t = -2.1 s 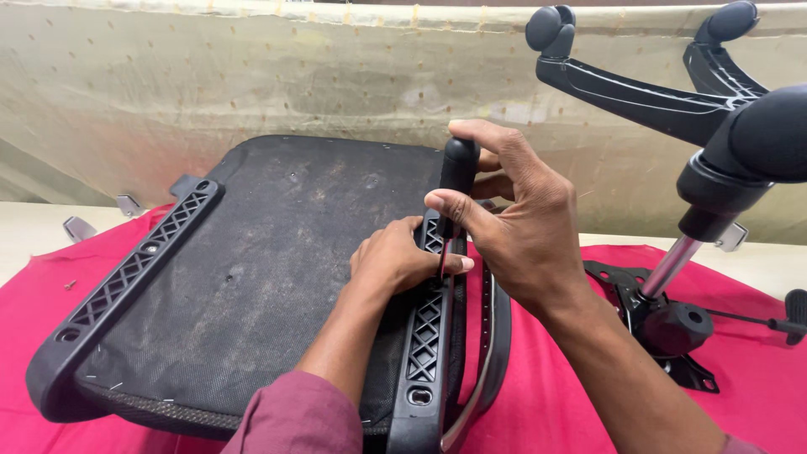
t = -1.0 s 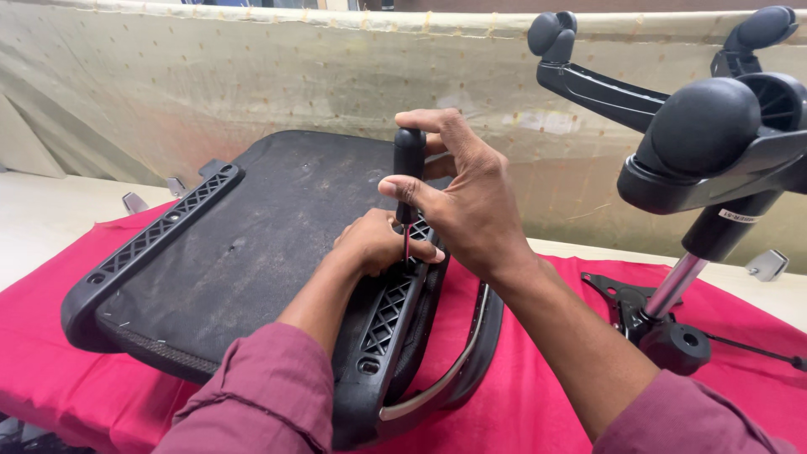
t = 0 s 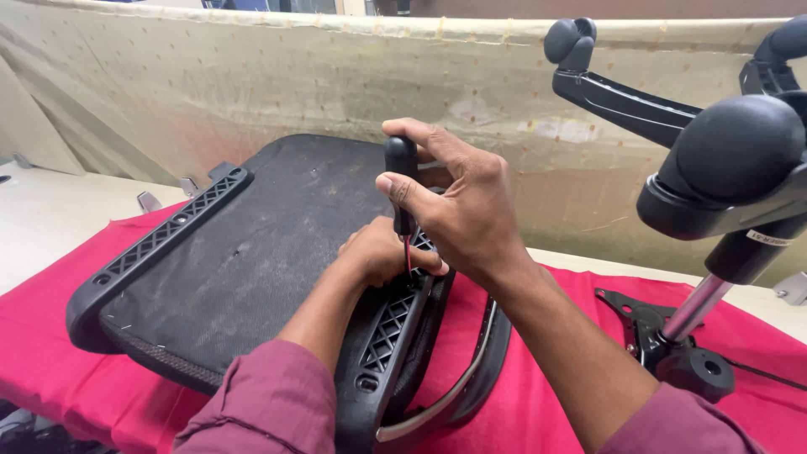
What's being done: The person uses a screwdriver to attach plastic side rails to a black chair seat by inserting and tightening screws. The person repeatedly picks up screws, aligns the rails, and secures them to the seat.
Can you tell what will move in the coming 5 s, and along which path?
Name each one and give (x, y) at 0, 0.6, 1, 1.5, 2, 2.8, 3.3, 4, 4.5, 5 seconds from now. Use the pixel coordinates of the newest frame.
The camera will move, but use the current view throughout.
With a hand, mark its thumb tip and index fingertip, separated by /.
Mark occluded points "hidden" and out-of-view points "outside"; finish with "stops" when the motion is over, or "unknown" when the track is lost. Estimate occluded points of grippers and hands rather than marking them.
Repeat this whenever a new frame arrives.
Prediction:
black-handled flat-tip screwdriver: (403, 192) (386, 188) (377, 179) (398, 184) (386, 190) (405, 189) (399, 178) (404, 183) (396, 190) (384, 191)
small silver screw: (410, 282) (405, 273) (403, 271) (401, 270) (400, 273) (399, 283) (375, 262) (369, 260) (360, 259) (353, 261)
left hand: (443, 272)/(415, 266) (445, 250)/(432, 235) (444, 250)/(434, 238) (447, 262)/(424, 247) (445, 251)/(429, 230) (444, 263)/(420, 255) (441, 262)/(426, 235) stops
right hand: (382, 183)/(388, 125) (363, 183)/(367, 123) (355, 189)/(356, 129) (375, 179)/(388, 119) (363, 186)/(367, 128) (385, 181)/(396, 124) (393, 171)/(400, 119) (393, 175)/(416, 130) (390, 186)/(405, 132) (372, 184)/(387, 134)

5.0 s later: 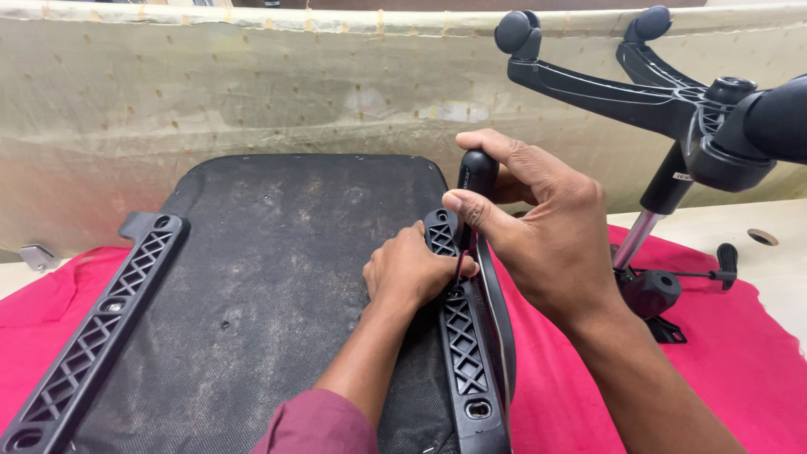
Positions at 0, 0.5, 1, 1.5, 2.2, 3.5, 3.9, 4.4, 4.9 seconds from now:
right hand: (451, 201)/(461, 142) (459, 202)/(467, 140) (470, 195)/(484, 138) (453, 190)/(469, 137) (464, 192)/(471, 142) (454, 201)/(471, 140) (449, 203)/(457, 132) (449, 196)/(459, 126) (455, 198)/(464, 128)

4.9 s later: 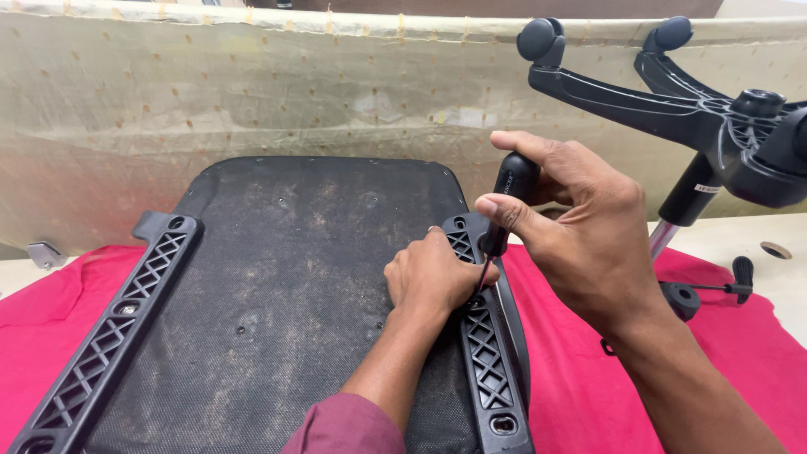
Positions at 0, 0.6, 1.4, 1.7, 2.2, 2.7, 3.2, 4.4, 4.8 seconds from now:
black-handled flat-tip screwdriver: (504, 209) (511, 210) (503, 214) (515, 202) (526, 206) (536, 209) (531, 214) (522, 209) (525, 206)
left hand: (496, 275)/(445, 256) (502, 273)/(445, 255) (498, 275)/(451, 251) (498, 265)/(457, 255) (507, 260)/(417, 222) (501, 263)/(425, 235) (503, 263)/(424, 234) (500, 265)/(414, 226) (499, 265)/(419, 235)
right hand: (484, 205)/(496, 135) (496, 196)/(508, 141) (489, 205)/(502, 132) (491, 194)/(511, 127) (510, 201)/(527, 131) (504, 205)/(546, 136) (497, 208)/(542, 140) (494, 199)/(525, 132) (515, 191)/(524, 123)

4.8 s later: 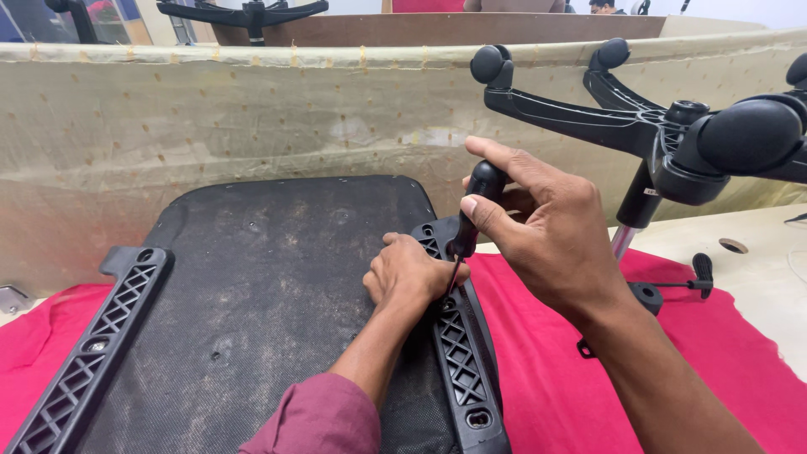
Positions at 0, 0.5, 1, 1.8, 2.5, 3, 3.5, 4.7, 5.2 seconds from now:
black-handled flat-tip screwdriver: (475, 214) (458, 215) (461, 216) (457, 220) (465, 224) (463, 224) (457, 220) (463, 215) (470, 213)
right hand: (465, 201)/(468, 140) (445, 208)/(446, 143) (451, 213)/(460, 141) (451, 218)/(442, 156) (469, 213)/(449, 147) (455, 218)/(454, 147) (442, 214)/(442, 146) (454, 201)/(455, 147) (469, 198)/(467, 148)

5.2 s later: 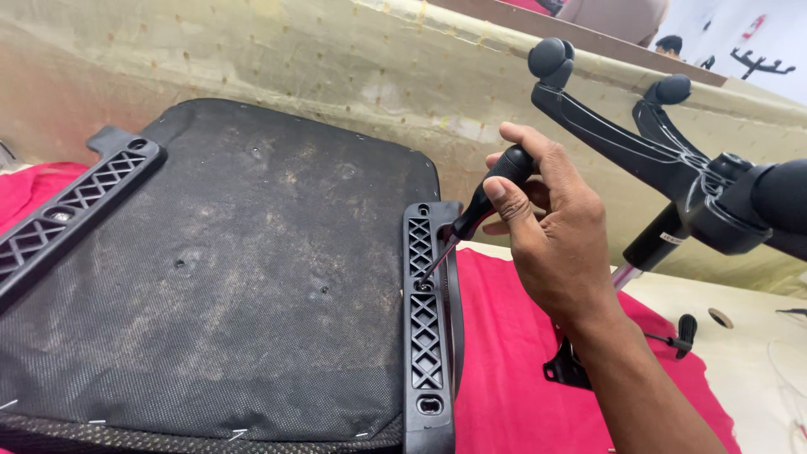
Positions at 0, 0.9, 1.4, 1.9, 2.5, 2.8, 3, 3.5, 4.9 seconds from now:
black-handled flat-tip screwdriver: (485, 202) (652, 210) (669, 177) (547, 135) (423, 112) (401, 97) (406, 104) (427, 108) (350, 88)
screwdriver with textured black grip: hidden (323, 321) (352, 202) (300, 248) (354, 247) stops
small silver screw: (422, 285) (436, 291) (436, 291) (436, 291) (427, 285) (433, 285) (436, 285) (435, 286) (446, 292)
right hand: (489, 185)/(501, 133) (459, 203)/(485, 129) (475, 198)/(508, 111) (461, 192)/(482, 108) (453, 197)/(493, 110) (443, 195)/(480, 108) (446, 195)/(482, 109) (449, 195)/(486, 120) (427, 144)/(480, 140)

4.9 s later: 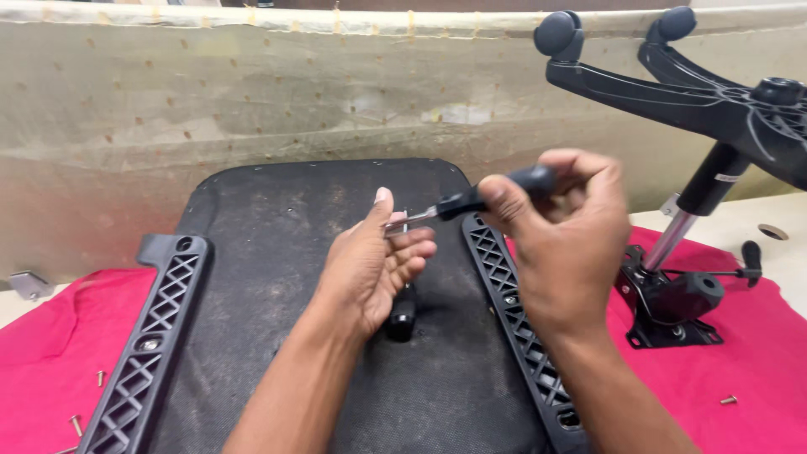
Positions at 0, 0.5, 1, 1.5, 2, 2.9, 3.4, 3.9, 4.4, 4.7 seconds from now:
black-handled flat-tip screwdriver: (479, 198) (301, 280) (348, 304) (388, 303) (388, 303) (388, 303) (388, 303) hidden hidden hidden
screwdriver with textured black grip: (403, 293) (403, 293) (430, 289) (457, 262) (565, 206) (562, 202) (563, 202) (559, 208) (564, 205) (556, 205)
left hand: (383, 196)/(406, 222) (308, 254)/(288, 237) (337, 259)/(323, 244) (396, 232)/(398, 220) (520, 281)/(498, 281) (550, 292)/(523, 282) (557, 292)/(517, 282) (560, 297)/(515, 284) (561, 295)/(513, 285) (562, 296)/(520, 282)
right hand: (483, 176)/(537, 156) (317, 325)/(341, 287) (425, 350)/(412, 288) (445, 283)/(452, 241) (555, 208)/(588, 160) (549, 203)/(581, 140) (555, 198)/(592, 119) (562, 192)/(583, 120) (571, 169)/(578, 104) (550, 171)/(571, 101)

